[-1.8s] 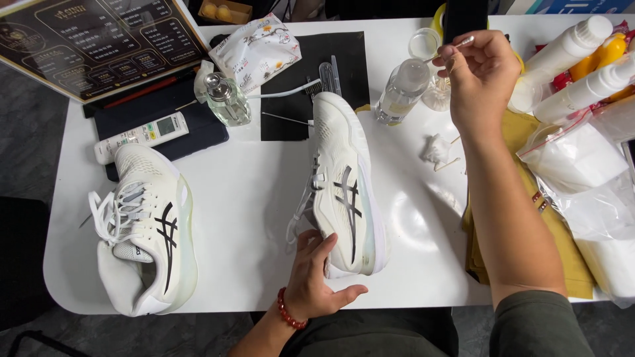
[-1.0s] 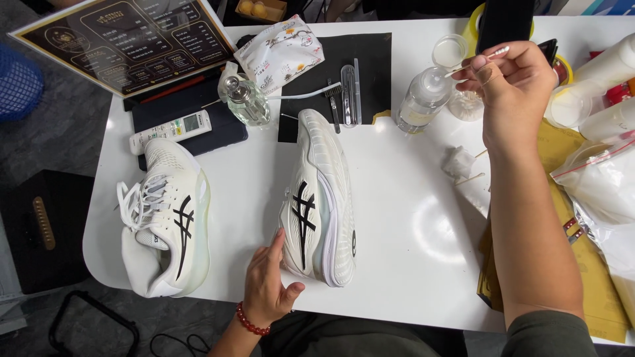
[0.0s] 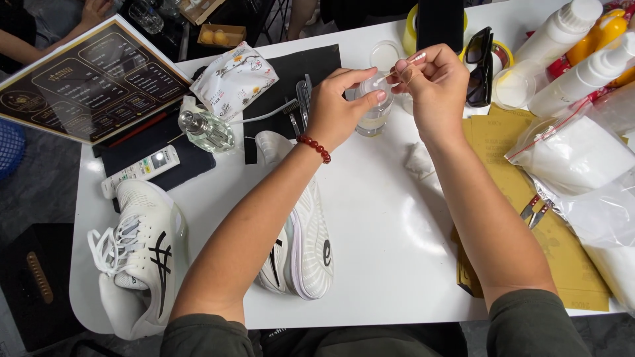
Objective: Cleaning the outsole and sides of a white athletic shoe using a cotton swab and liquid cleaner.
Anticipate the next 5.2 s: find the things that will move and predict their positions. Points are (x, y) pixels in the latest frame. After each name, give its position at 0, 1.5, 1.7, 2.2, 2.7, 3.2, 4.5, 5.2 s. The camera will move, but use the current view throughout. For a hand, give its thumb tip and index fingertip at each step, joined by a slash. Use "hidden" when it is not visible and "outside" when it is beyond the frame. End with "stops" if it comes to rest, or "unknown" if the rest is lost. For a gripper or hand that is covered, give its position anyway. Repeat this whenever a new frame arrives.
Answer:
cotton swab: (405, 65) (400, 66) (397, 68) (397, 68) (399, 66) (384, 74) (390, 68) (394, 75)
clear plastic cleaner bottle: (373, 105) (367, 103) (367, 105) (367, 104) (366, 105) (365, 105) (364, 105) (359, 109)
left hand: (384, 97)/(375, 71) (377, 95)/(371, 70) (377, 95)/(372, 71) (376, 95)/(369, 70) (375, 95)/(368, 71) (374, 95)/(368, 70) (372, 97)/(365, 67) (372, 101)/(362, 75)
right hand: (403, 60)/(413, 64) (398, 62)/(408, 66) (396, 67)/(402, 65) (396, 67)/(400, 63) (396, 64)/(405, 65) (385, 72)/(394, 74) (388, 66)/(389, 51) (396, 68)/(397, 71)

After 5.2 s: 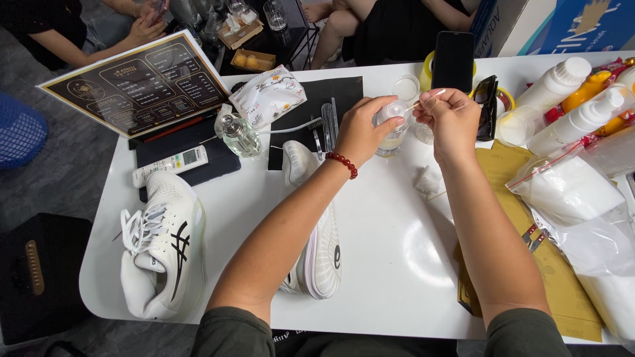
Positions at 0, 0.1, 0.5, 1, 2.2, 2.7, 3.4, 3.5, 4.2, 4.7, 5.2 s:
white athletic shoe: (319, 236) (319, 236) (319, 236) (326, 205) (336, 182) (335, 182) stops
cotton swab: (424, 101) (425, 101) (435, 104) (410, 229) (386, 262) (378, 257) (374, 268) (377, 254) (376, 260) (375, 257) (375, 252)
clear plastic cleaner bottle: (390, 127) (391, 128) (368, 104) stops
left hand: (402, 121)/(396, 98) (402, 122)/(393, 92) (284, 205)/(265, 179) (320, 276)/(294, 241) (347, 276)/(325, 223) stops
right hand: (427, 95)/(427, 98) (427, 95)/(427, 97) (438, 100)/(436, 102) (425, 224)/(410, 232) (382, 262)/(379, 256) (364, 253)/(369, 245) (361, 262)/(366, 253) (366, 253)/(367, 244) (365, 255)/(368, 244) (360, 258)/(361, 246) (362, 250)/(364, 239)

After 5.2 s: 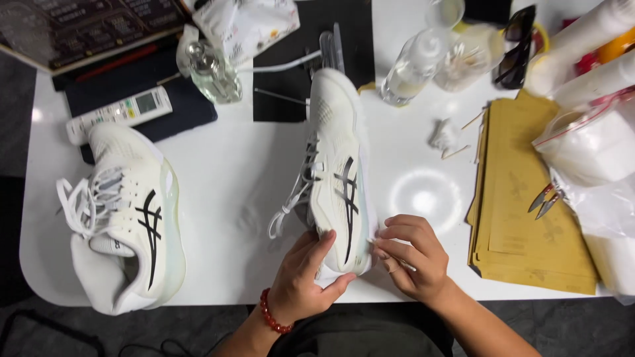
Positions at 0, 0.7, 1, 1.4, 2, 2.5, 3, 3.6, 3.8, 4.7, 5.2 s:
white athletic shoe: (337, 171) (338, 179) (340, 169) (338, 161) (336, 162) (334, 171) (338, 175) (339, 184) (337, 183) (336, 179) (337, 167)
cotton swab: (392, 255) (385, 270) (386, 259) (390, 251) (381, 263) (377, 268) (387, 265) (385, 265) (381, 278) (376, 280) (378, 268)
right hand: (375, 249)/(378, 240) (368, 265)/(370, 255) (372, 255)/(372, 244) (376, 241)/(377, 232) (368, 255)/(369, 250) (369, 262)/(368, 254) (371, 259)/(374, 253) (369, 261)/(377, 262) (369, 267)/(378, 269) (364, 271)/(368, 266) (364, 261)/(368, 255)

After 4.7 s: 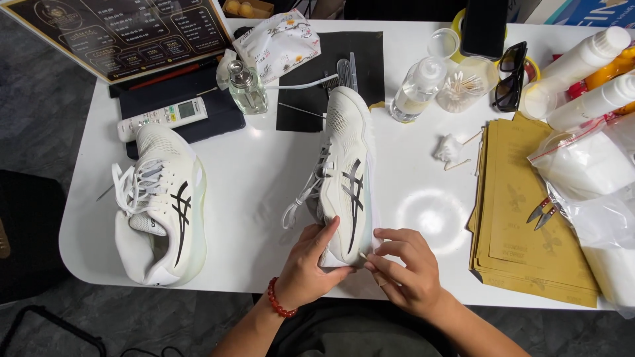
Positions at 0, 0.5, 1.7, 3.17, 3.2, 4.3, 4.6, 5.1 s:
cotton swab: (380, 270) (383, 258) (373, 258) (372, 261) (372, 261) (372, 261) (387, 263) (372, 259)

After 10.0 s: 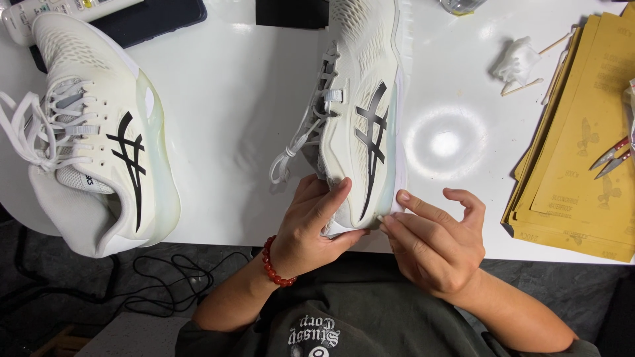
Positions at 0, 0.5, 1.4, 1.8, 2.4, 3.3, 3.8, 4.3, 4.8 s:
cotton swab: (386, 224) (383, 230) (384, 228) (387, 219) (388, 219) (387, 222) (387, 221) (402, 243) (405, 232)

